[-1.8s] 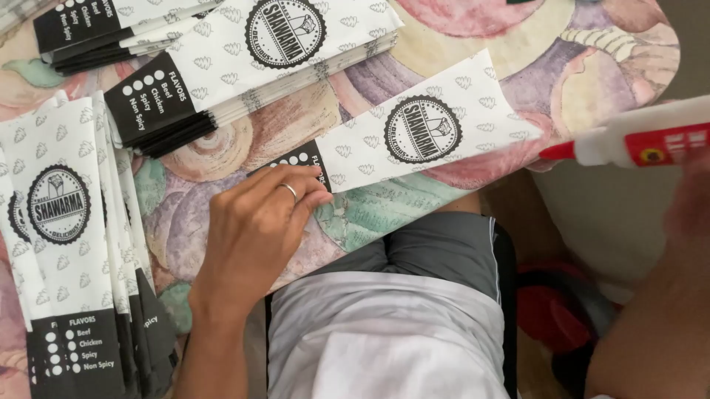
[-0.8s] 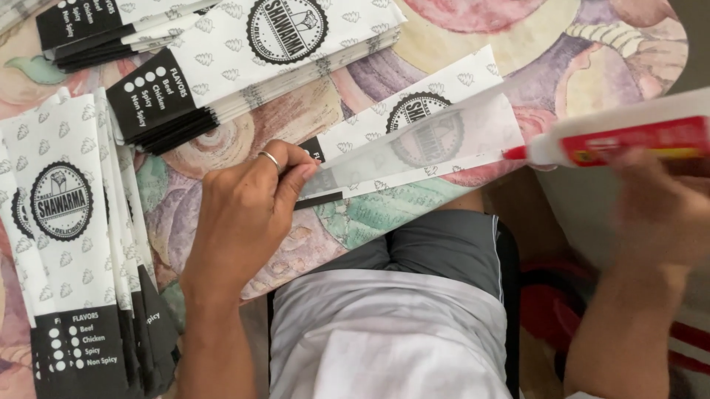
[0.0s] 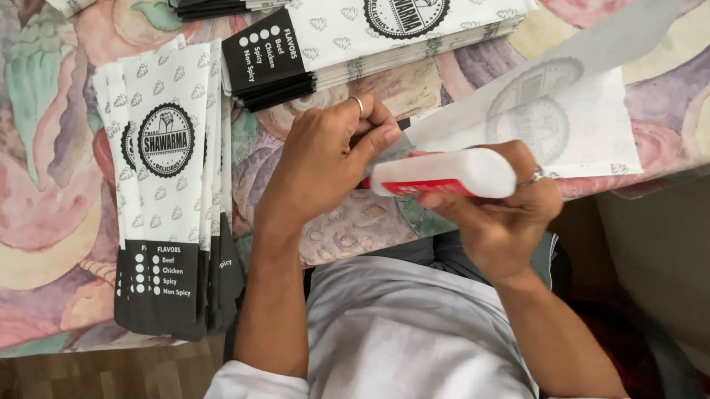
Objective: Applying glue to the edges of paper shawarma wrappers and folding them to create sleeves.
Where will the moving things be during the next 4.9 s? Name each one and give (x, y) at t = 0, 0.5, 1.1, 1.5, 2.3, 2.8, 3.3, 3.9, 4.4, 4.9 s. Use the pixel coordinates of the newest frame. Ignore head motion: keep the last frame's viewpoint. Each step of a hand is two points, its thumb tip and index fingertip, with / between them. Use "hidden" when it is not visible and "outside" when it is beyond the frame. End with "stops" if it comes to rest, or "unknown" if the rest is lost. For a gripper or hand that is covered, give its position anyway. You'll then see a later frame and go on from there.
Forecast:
white glue bottle with red nozzle: (442, 175) (531, 201) (662, 218) outside outside stops
paper shawarma wrapper: (510, 122) (500, 132) (486, 135) (488, 136) (473, 183) (378, 213) (176, 155) stops
paper shawarma wrapper: (375, 19) (375, 19) (375, 19) (375, 19) (375, 19) (438, 27) (504, 120) (509, 120) (507, 124) (507, 132)
left hand: (397, 132)/(389, 141) (417, 196)/(429, 168) (411, 204)/(427, 176) (410, 208)/(428, 177) (387, 260)/(373, 233) (291, 258)/(282, 253) (155, 186)/(146, 181) (415, 174)/(434, 159) (410, 172)/(456, 155) (518, 141)/(541, 86)
right hand: (418, 194)/(442, 178) (516, 213)/(514, 181) (630, 237)/(645, 217) outside (472, 35)/outside (524, 47)/(508, 44) (597, 162)/(572, 150) (595, 160)/(590, 158) (599, 157)/(584, 120) (585, 172)/(606, 43)

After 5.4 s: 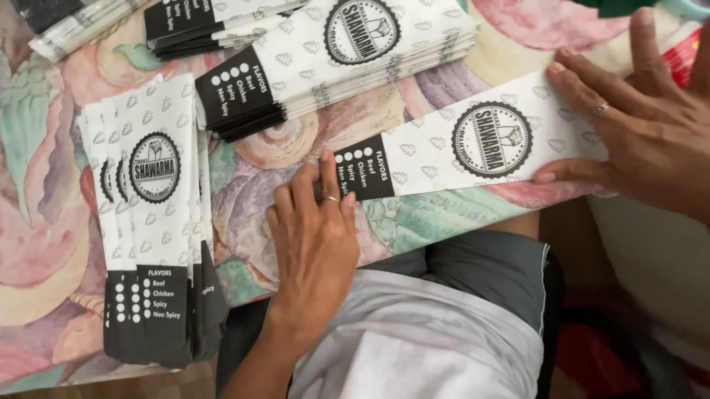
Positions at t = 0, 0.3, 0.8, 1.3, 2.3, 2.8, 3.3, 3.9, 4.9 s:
white glue bottle with red nozzle: (686, 58) (686, 58) (686, 58) (709, 97) outside (479, 165) (427, 165) (586, 211) (659, 74)
paper shawarma wrapper: (464, 147) (468, 142) (472, 136) (479, 142) (474, 141) (473, 123) (472, 117) (463, 138) (465, 136)
left hand: (350, 197)/(327, 155) (415, 189)/(406, 160) (412, 187)/(416, 169) (391, 163)/(395, 150) (382, 148)/(383, 148) (378, 135)/(373, 150) (378, 145)/(386, 152) (399, 215)/(412, 181) (417, 262)/(402, 177)
right hand: (548, 194)/(558, 63) (553, 173)/(556, 54) (671, 87)/outside unknown

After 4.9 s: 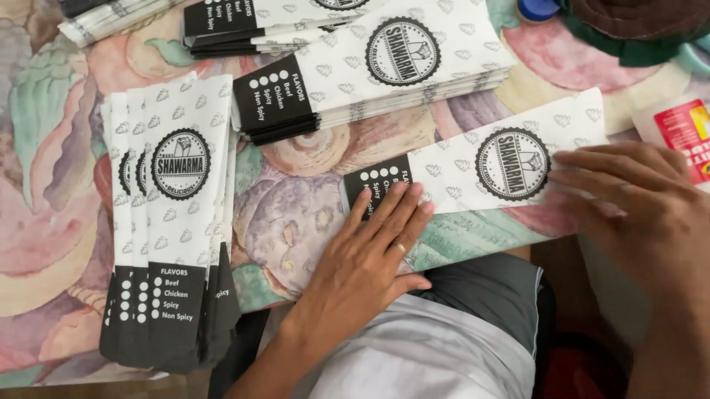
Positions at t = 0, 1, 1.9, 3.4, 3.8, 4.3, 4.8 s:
white glue bottle with red nozzle: (682, 135) (682, 135) (682, 135) outside (496, 205) (542, 205) (633, 250)
paper shawarma wrapper: (484, 170) (160, 202) (167, 212) stops
paper shawarma wrapper: (375, 61) (375, 61) (486, 171) (491, 175) (503, 162) (500, 153) (485, 178)
left hand: (430, 287)/(427, 205) (130, 236)/(96, 225) (426, 217)/(429, 202) (408, 182)/(402, 184) (408, 168)/(402, 183) (410, 195)/(413, 185) (438, 257)/(436, 212)
right hand: (565, 192)/(561, 179) (426, 97)/(414, 66) (627, 187)/(623, 172) (707, 212)/outside (479, 226)/(544, 238) (531, 229)/(565, 213) (632, 258)/(631, 232)

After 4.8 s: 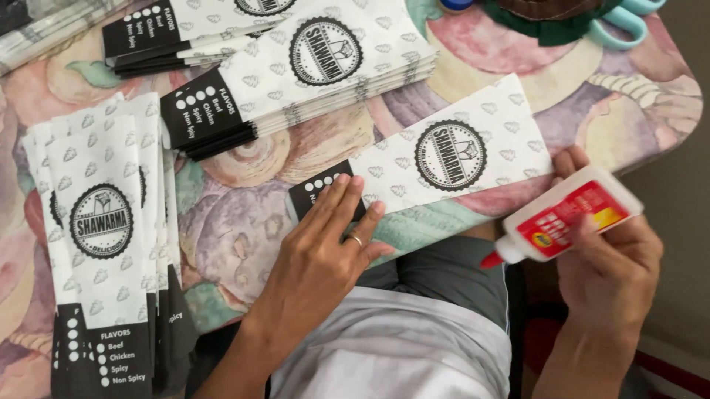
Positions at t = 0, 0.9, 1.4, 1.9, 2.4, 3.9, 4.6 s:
white glue bottle with red nozzle: (568, 215) (593, 146) (607, 107) (607, 107) (607, 107) (607, 101) outside
paper shawarma wrapper: (425, 164) (386, 210) (111, 202) (122, 202) stops
paper shawarma wrapper: (300, 65) (300, 65) (321, 77) (415, 129) (444, 164) (438, 153) (440, 148)
left hand: (392, 247)/(384, 203) (284, 279)/(280, 278) (104, 278)/(74, 271) (325, 194)/(326, 160) (404, 195)/(397, 183) (392, 195)/(398, 187) (383, 191)/(389, 196)
right hand: (569, 222)/(567, 199) (512, 58)/(496, 54) (408, 92)/(387, 76) (503, 160)/(471, 140) (511, 214)/(489, 177) (595, 134)/(611, 106) outside

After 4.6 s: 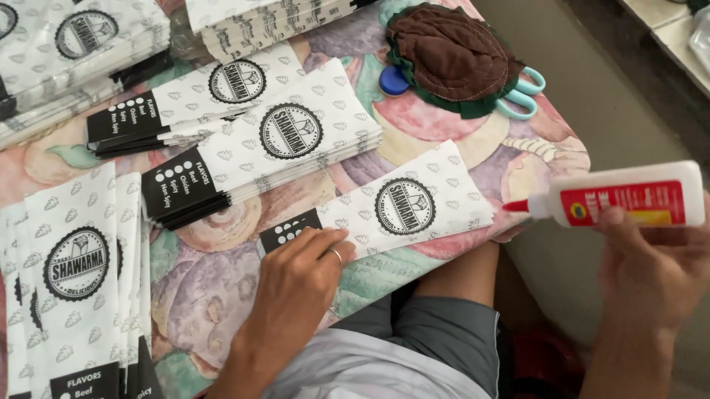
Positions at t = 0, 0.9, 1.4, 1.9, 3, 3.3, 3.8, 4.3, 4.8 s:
white glue bottle with red nozzle: (621, 199) (481, 225) (359, 250) (406, 274) (534, 165) (514, 153) (517, 163) stops
paper shawarma wrapper: (384, 213) (389, 216) (385, 204) (384, 212) (385, 216) (218, 241) (82, 319) stops
paper shawarma wrapper: hidden hidden hidden hidden (397, 228) (397, 228) (364, 222) stops
left hand: (341, 252)/(346, 256) (336, 219)/(330, 225) (331, 215)/(330, 220) (352, 251)/(352, 238) (333, 245)/(337, 248) (127, 304)/(134, 294) (46, 397)/(29, 382) (323, 265)/(330, 253) (324, 263)/(328, 258)
right hand: (605, 204)/(630, 210) (473, 234)/(514, 241) (359, 260)/(386, 259) (418, 286)/(409, 255) (539, 149)/(557, 141) (497, 175)/(500, 163) (455, 232)/(438, 228) (452, 237)/(444, 230) (450, 235)/(447, 230)

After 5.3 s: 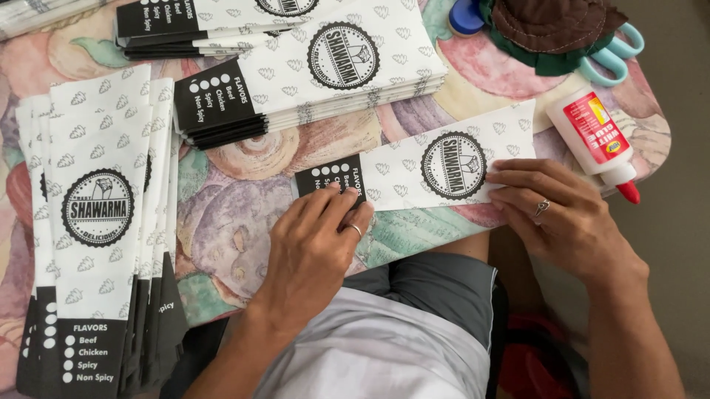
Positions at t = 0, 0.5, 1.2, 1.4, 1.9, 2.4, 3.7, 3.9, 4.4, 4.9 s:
white glue bottle with red nozzle: (593, 135) (593, 135) (593, 135) (593, 135) (593, 135) (593, 135) (697, 177) (686, 190) (600, 190) (601, 190)
paper shawarma wrapper: (427, 172) (423, 174) (428, 177) (428, 178) (417, 179) (425, 179) (432, 181) (433, 179) (446, 184) (432, 178)
left hand: (354, 212)/(364, 209) (361, 209)/(372, 213) (389, 190)/(381, 148) (389, 194)/(373, 149) (413, 179)/(400, 157) (320, 195)/(325, 171) (384, 213)/(383, 196) (364, 207)/(383, 197) (374, 180)/(368, 185) (362, 158)/(355, 165)
right hand: (496, 201)/(491, 196) (486, 204)/(495, 206) (461, 207)/(453, 137) (465, 213)/(479, 119) (471, 211)/(482, 113) (471, 212)/(480, 115) outside (702, 199)/outside (584, 209)/(644, 233) (586, 212)/(666, 206)

